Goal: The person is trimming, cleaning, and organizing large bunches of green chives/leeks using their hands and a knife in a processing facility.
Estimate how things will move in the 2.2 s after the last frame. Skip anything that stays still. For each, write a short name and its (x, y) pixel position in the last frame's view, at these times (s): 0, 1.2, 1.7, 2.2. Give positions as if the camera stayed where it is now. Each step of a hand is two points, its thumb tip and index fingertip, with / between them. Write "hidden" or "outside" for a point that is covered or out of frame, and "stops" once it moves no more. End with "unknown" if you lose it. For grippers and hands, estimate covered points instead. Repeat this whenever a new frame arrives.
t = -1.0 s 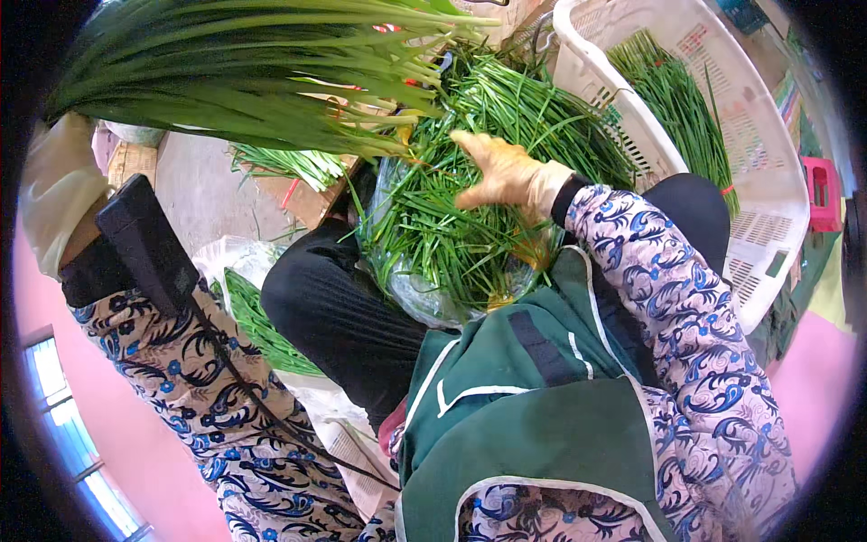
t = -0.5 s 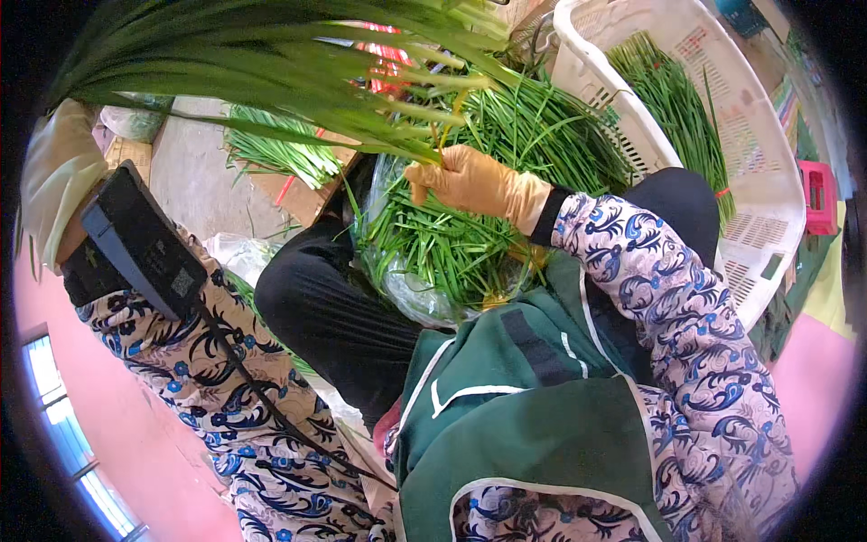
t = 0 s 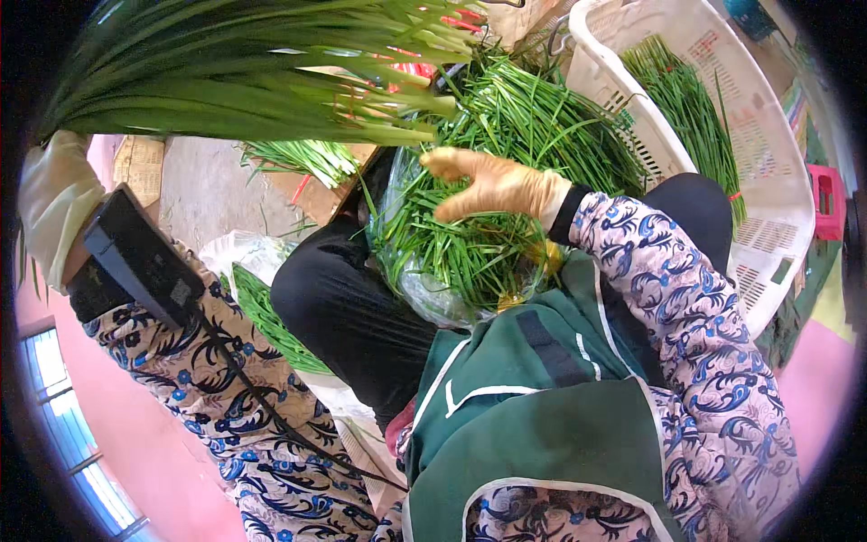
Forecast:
large bunch of green chives: (244, 68) (294, 85) (303, 97) hidden
right hand: (442, 218)/(424, 164) (445, 164)/(429, 150) (421, 135)/(390, 120) (424, 175)/(398, 159)

